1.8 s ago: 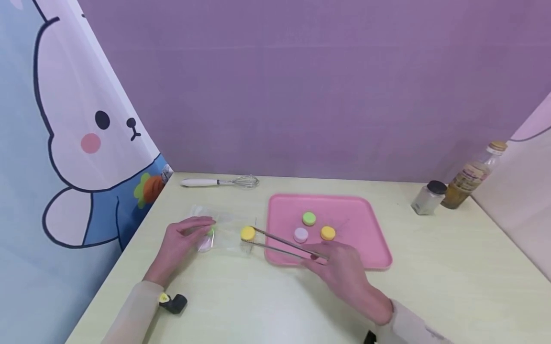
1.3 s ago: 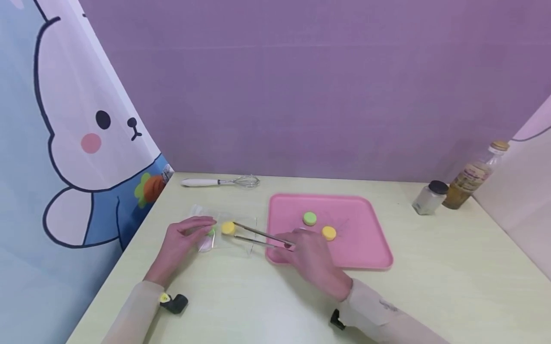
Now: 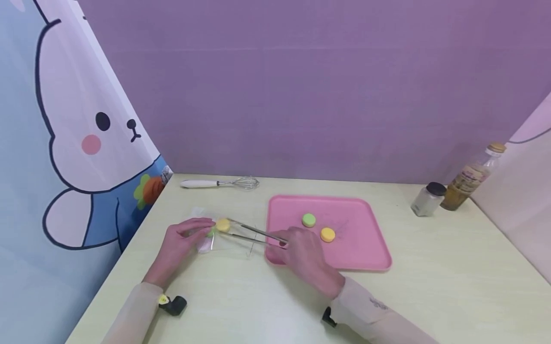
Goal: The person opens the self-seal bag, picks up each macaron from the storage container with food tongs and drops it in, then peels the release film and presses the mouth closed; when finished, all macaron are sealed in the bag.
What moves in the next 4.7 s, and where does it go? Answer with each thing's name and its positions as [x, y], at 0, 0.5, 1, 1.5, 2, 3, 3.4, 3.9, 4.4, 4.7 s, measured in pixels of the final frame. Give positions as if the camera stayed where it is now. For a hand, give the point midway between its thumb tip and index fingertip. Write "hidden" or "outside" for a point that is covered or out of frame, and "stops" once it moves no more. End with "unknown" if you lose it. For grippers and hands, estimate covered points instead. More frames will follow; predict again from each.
metal food tongs: [260, 236] [274, 246] [304, 251] [331, 253] [338, 255] [338, 256] [327, 256] [298, 257] [275, 249] [262, 246]
lilac macaron: [301, 236] [301, 236] [301, 236] [301, 236] [301, 236] [301, 235] [286, 237] [257, 241] [237, 238] [225, 236]
right hand: [266, 243] [284, 255] [319, 261] [343, 263] [351, 266] [351, 267] [338, 268] [312, 269] [286, 258] [270, 254]

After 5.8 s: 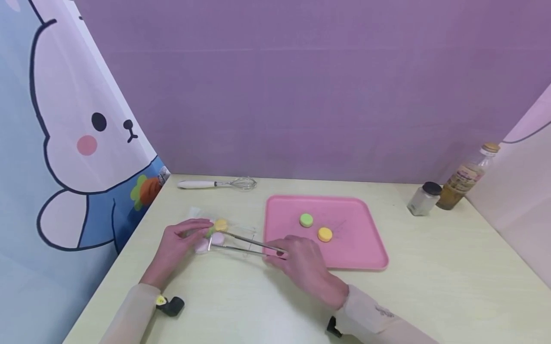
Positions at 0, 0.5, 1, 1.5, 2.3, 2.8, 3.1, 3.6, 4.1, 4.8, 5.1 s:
metal food tongs: [255, 247] [272, 249] [301, 255] [329, 258] [369, 264] [368, 261] [366, 260] [366, 261] [349, 265] [298, 260] [283, 257]
yellow macaron: [325, 234] [325, 234] [325, 234] [325, 234] [325, 234] [325, 234] [325, 234] [325, 235] [304, 238] [257, 244] [243, 243]
right hand: [263, 254] [283, 258] [315, 266] [341, 272] [381, 277] [379, 272] [376, 270] [376, 271] [358, 275] [311, 273] [294, 266]

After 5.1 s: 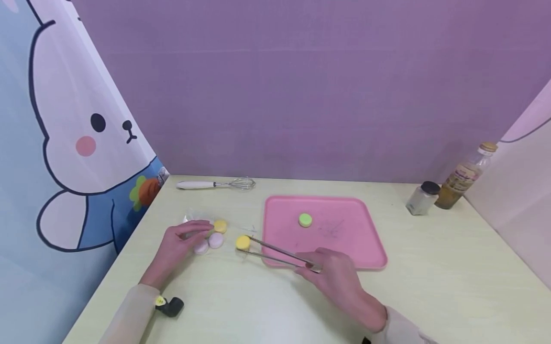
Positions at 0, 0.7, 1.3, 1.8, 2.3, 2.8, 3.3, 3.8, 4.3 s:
metal food tongs: [282, 257] [264, 257] [264, 257] [289, 258] [325, 255] [352, 254] [347, 247] [341, 241] [340, 242]
yellow macaron: [243, 243] [223, 248] stops
right hand: [294, 266] [274, 265] [277, 265] [301, 267] [337, 269] [362, 265] [356, 255] [348, 247] [348, 249]

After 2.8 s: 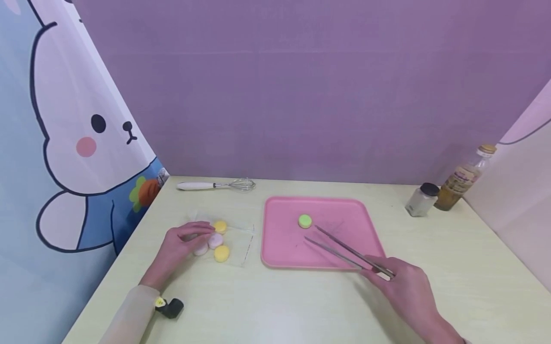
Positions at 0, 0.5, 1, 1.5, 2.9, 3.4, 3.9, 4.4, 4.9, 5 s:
metal food tongs: [351, 255] [346, 248] [340, 242] [340, 243] [275, 252] [263, 244] [261, 242] [269, 247] stops
green macaron: [305, 221] [305, 221] [305, 222] [304, 222] [239, 240] [230, 231] [230, 229] [234, 234] stops
right hand: [362, 266] [355, 256] [348, 248] [348, 250] [288, 262] [274, 252] [270, 249] [277, 254] stops

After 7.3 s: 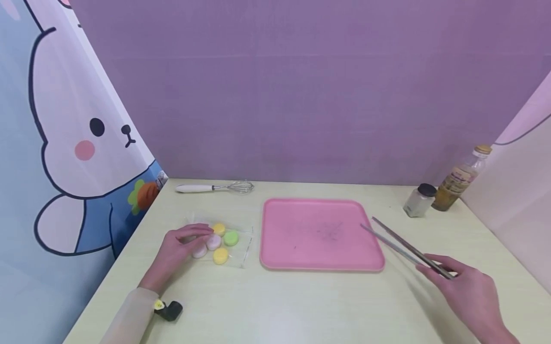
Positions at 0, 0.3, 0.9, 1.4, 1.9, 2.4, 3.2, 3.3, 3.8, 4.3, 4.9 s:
metal food tongs: [407, 250] [426, 252] [425, 247] [427, 249] [428, 251] [441, 261] stops
left hand: [208, 236] [207, 237] [208, 236] [208, 236] [208, 237] [209, 236] [216, 246] [216, 247] [220, 239] [235, 216] [236, 223]
right hand: [419, 263] [436, 263] [441, 257] [441, 261] [437, 261] [374, 261] [274, 283] [267, 284] [245, 277] [238, 271] [238, 268]

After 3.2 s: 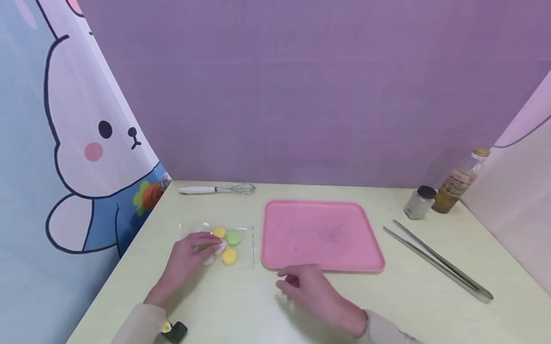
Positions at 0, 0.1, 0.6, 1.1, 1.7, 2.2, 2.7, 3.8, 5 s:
clear self-seal bag: [224, 245] [224, 245] [228, 245] [227, 245] [228, 244] [234, 258] [275, 264] [316, 259] [317, 260]
yellow macaron: [219, 233] [219, 233] [219, 233] hidden hidden [227, 247] [255, 263] [292, 270] [294, 276]
lilac macaron: [220, 247] [220, 247] [220, 247] [220, 247] [220, 247] [236, 259] hidden hidden [320, 279]
yellow macaron: [229, 256] [229, 256] [229, 256] [229, 256] [229, 256] [250, 261] [294, 268] [342, 267] [334, 269]
green macaron: [233, 238] [233, 238] [233, 238] [233, 238] [233, 238] [243, 246] [268, 256] [304, 265] [304, 273]
left hand: [218, 246] [219, 247] [222, 239] [237, 217] [238, 223] [239, 229] [249, 237] [283, 242] [288, 240]
right hand: [274, 282] [268, 282] [246, 275] [240, 270] [239, 267] [257, 270] [305, 262] [359, 245] [354, 247]

